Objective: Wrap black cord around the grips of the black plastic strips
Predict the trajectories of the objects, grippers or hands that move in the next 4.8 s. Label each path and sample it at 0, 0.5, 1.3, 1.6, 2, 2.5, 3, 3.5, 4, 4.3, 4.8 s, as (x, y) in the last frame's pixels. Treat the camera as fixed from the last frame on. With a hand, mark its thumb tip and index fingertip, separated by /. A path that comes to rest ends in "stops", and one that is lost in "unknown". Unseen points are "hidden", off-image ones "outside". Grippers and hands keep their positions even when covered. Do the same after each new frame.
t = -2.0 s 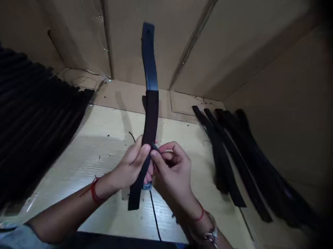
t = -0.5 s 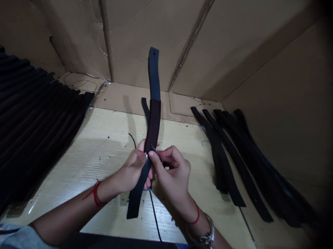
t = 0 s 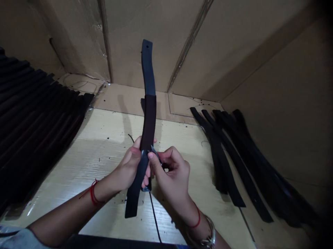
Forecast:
black plastic strip with cord-wrapped grip: (149, 126) (147, 128) (150, 132) (149, 130) (152, 132) (122, 110) outside hidden hidden hidden hidden
black thread snips: (158, 157) (157, 159) (159, 163) (158, 159) (161, 159) (152, 154) (158, 147) (157, 146) (156, 145) (157, 146) (168, 141)
left hand: (137, 144)/(154, 142) (135, 141)/(154, 142) (139, 145)/(155, 146) (138, 143)/(154, 144) (149, 144)/(156, 149) (126, 114)/(131, 124) outside unknown
right hand: (149, 153)/(161, 160) (148, 155)/(159, 163) (146, 156)/(158, 163) (147, 154)/(160, 161) (150, 152)/(158, 158) (152, 148)/(157, 153) (155, 141)/(160, 143) (155, 140)/(161, 143) (153, 141)/(159, 144) (154, 141)/(160, 144) (165, 139)/(168, 138)

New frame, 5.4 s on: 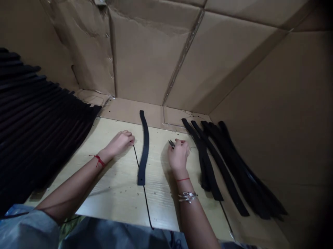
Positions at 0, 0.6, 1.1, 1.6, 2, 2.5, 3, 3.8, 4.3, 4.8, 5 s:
curved black plastic strip: (146, 144) (146, 144) (143, 136) (142, 161) (144, 162) (137, 171) (135, 168) (130, 169) (132, 170) (131, 172) (132, 168)
black cord: (146, 199) (148, 196) (156, 196) (163, 184) (161, 184) (165, 181) (169, 179) (159, 184) (160, 187) (158, 187) (159, 184)
left hand: (133, 143)/(132, 145) (146, 139)/(141, 143) (149, 128)/(147, 134) (148, 162)/(150, 163) (145, 153)/(152, 156) (149, 166)/(141, 163) (146, 156)/(149, 164) (146, 152)/(147, 167) (148, 157)/(148, 166) (148, 157)/(148, 169) (146, 154)/(144, 168)
right hand: (172, 145)/(173, 141) (145, 151)/(146, 153) (154, 177)/(152, 178) (158, 144)/(158, 145) (154, 146)/(154, 147) (157, 146)/(159, 149) (162, 143)/(161, 144) (152, 155)/(144, 159) (152, 154)/(147, 154) (150, 156)/(148, 158) (150, 153)/(149, 148)

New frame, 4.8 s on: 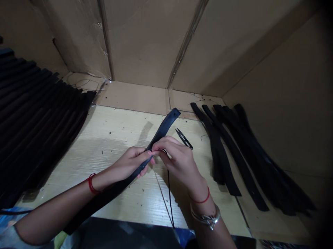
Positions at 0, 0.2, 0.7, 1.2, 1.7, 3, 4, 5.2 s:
curved black plastic strip: (133, 176) (134, 173) (132, 172) (144, 198) (135, 200) (123, 158) (134, 170) (134, 180)
black cord: (170, 192) (171, 189) (166, 186) (162, 165) (204, 159) (171, 187) (172, 196) (192, 144)
left hand: (154, 150)/(154, 164) (152, 148)/(150, 163) (147, 145)/(147, 164) (159, 180)/(166, 196) (167, 179)/(164, 187) (137, 138)/(137, 152) (145, 158)/(150, 170) (157, 166)/(159, 171)
right hand: (157, 150)/(154, 153) (156, 147)/(155, 141) (148, 150)/(152, 153) (161, 147)/(166, 147) (246, 142)/(235, 151) (145, 149)/(151, 159) (147, 153)/(150, 160) (197, 144)/(206, 149)

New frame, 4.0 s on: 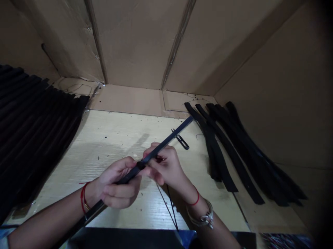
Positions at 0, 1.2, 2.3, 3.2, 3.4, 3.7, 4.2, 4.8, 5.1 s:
curved black plastic strip: (130, 176) (132, 185) (112, 160) (123, 171) (122, 167) (123, 168) (130, 170) (132, 168) (132, 168)
black cord: (170, 199) (187, 144) (174, 171) (154, 189) (153, 189) (152, 189) (156, 189) stops
left hand: (141, 162)/(146, 174) (155, 169)/(156, 173) (123, 130)/(126, 136) (141, 144)/(139, 152) (136, 140)/(138, 152) (135, 142)/(139, 162) (145, 148)/(144, 158) (140, 148)/(144, 169) (146, 146)/(147, 160)
right hand: (144, 156)/(146, 163) (192, 144)/(200, 149) (155, 145)/(163, 151) (137, 148)/(138, 146) (141, 145)/(140, 146) (139, 150)/(136, 141) (142, 144)/(146, 152) (145, 152)/(138, 147) (143, 145)/(144, 153)

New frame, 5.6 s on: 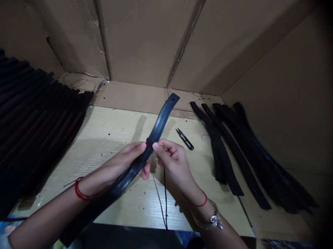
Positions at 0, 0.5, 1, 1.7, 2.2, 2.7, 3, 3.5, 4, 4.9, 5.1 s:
curved black plastic strip: (136, 167) (139, 167) (138, 161) (145, 170) (147, 172) (145, 170) (140, 167) (139, 163) (138, 166) (139, 161) (139, 162)
left hand: (149, 143)/(148, 152) (146, 146)/(145, 147) (152, 151)/(147, 145) (149, 150)/(148, 159) (151, 155)/(152, 157) (153, 146)/(156, 159) (152, 149)/(150, 161) (156, 153)/(149, 150) (148, 145)/(145, 153) (155, 148)/(154, 153) (152, 148)/(151, 155)
right hand: (152, 142)/(158, 155) (150, 141)/(156, 154) (153, 139)/(157, 152) (150, 142)/(153, 155) (151, 143)/(154, 156) (152, 142)/(152, 151) (153, 144)/(152, 148) (152, 145)/(148, 145) (152, 144)/(151, 144) (152, 144)/(148, 144) (151, 144)/(148, 146)

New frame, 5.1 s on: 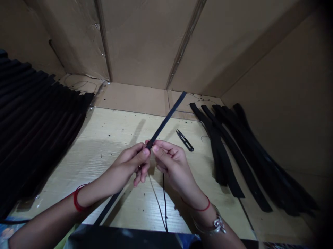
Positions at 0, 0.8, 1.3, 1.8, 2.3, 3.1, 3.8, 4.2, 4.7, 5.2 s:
curved black plastic strip: (138, 163) (142, 172) (140, 162) (134, 158) (134, 158) (138, 167) (143, 168) (139, 166) (141, 164) (144, 166)
left hand: (152, 149)/(151, 156) (146, 148)/(155, 183) (149, 155)/(147, 157) (144, 149)/(143, 156) (143, 150)/(141, 154) (146, 147)/(142, 157) (148, 147)/(155, 165) (149, 144)/(151, 168) (147, 145)/(147, 172) (148, 146)/(146, 174)
right hand: (151, 145)/(147, 147) (155, 157)/(143, 150) (154, 143)/(149, 146) (152, 143)/(151, 142) (154, 148)/(153, 155) (152, 146)/(152, 152) (154, 149)/(149, 146) (152, 148)/(153, 151) (154, 151)/(150, 154) (157, 152)/(155, 153)

